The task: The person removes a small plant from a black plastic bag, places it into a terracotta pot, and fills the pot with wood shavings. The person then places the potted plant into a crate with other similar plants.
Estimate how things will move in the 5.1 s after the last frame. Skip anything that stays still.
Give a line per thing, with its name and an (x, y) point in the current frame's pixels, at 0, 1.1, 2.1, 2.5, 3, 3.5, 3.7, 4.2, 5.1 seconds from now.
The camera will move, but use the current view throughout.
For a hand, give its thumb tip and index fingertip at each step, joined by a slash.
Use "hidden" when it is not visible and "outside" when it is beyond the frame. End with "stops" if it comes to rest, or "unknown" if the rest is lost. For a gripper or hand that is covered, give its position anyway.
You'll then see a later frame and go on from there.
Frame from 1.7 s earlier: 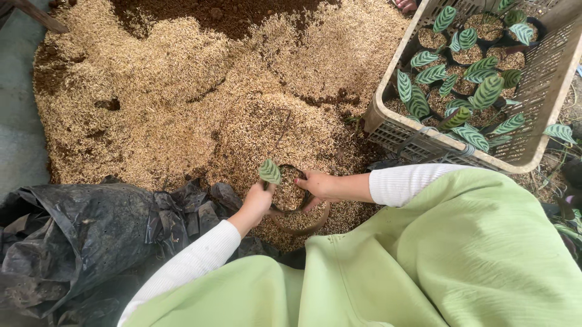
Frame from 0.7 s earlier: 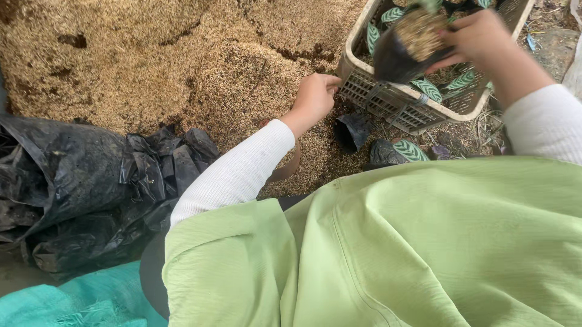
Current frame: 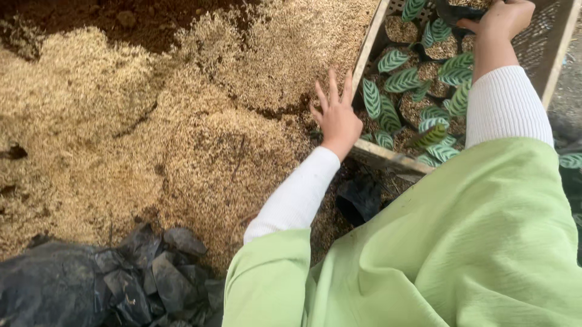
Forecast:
filled black polybag with striped-leaf seedling: (462, 11) (430, 24) hidden hidden hidden hidden hidden hidden hidden
black plastic polybag: (357, 200) (357, 200) (357, 200) (357, 200) (334, 196) (257, 225) (267, 225) (246, 238) (187, 229)
left hand: (349, 112)/(352, 67) (345, 123)/(351, 82) (314, 151)/(314, 139) (215, 241)/(212, 239) (244, 261)/(243, 246) (232, 226)/(220, 209) (236, 240)/(238, 239) (226, 243)/(227, 214) (166, 243)/(163, 212)
right hand: outside (454, 14)/(429, 14) (431, 9)/(438, 4) (318, 204)/(327, 187) (334, 187)/(336, 178) (293, 220)/(264, 204) (302, 212)/(281, 205) (268, 238)/(257, 228) (234, 177)/(235, 162)

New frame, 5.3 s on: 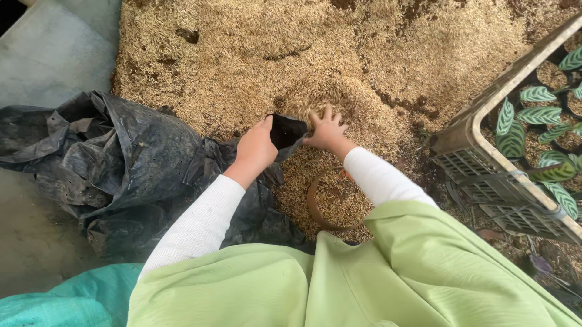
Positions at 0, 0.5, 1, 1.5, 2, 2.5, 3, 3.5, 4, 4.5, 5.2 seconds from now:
black plastic polybag: (286, 134) (328, 147) (353, 170) (349, 167) (341, 166) (346, 170) (340, 179) (341, 173) (342, 174) (351, 176) (346, 177)
left hand: (265, 142)/(268, 114) (306, 153)/(312, 126) (341, 174)/(339, 148) (342, 176)/(331, 137) (327, 170)/(328, 143) (323, 165)/(333, 146) (327, 172)/(333, 158) (324, 172)/(333, 146) (324, 171)/(330, 166) (324, 176)/(336, 154) (326, 174)/(333, 146)
right hand: (299, 143)/(308, 110) (343, 113)/(345, 102) (344, 131)/(343, 125) (337, 157)/(340, 150) (357, 122)/(358, 131) (347, 145)/(349, 141) (330, 166)/(334, 154) (349, 179)/(344, 180) (351, 180)/(342, 184) (337, 144)/(348, 133) (338, 164)/(336, 155)

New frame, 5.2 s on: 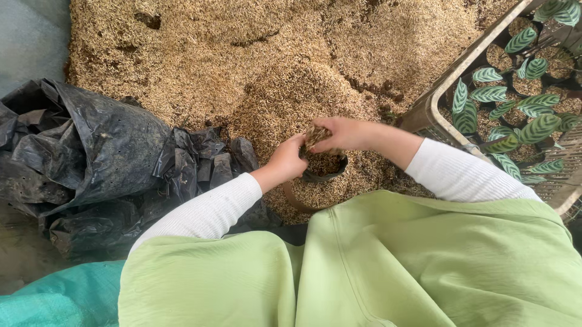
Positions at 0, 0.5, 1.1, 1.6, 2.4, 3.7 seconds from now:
left hand: (303, 162)/(310, 134) (299, 163)/(306, 137) (300, 170)/(308, 143) (306, 159)/(321, 148) (305, 165)/(311, 142) (301, 160)/(316, 145)
right hand: (316, 151)/(313, 143) (334, 163)/(326, 160) (321, 175)/(313, 174) (336, 153)/(335, 152) (322, 158)/(312, 151) (396, 151)/(395, 138)

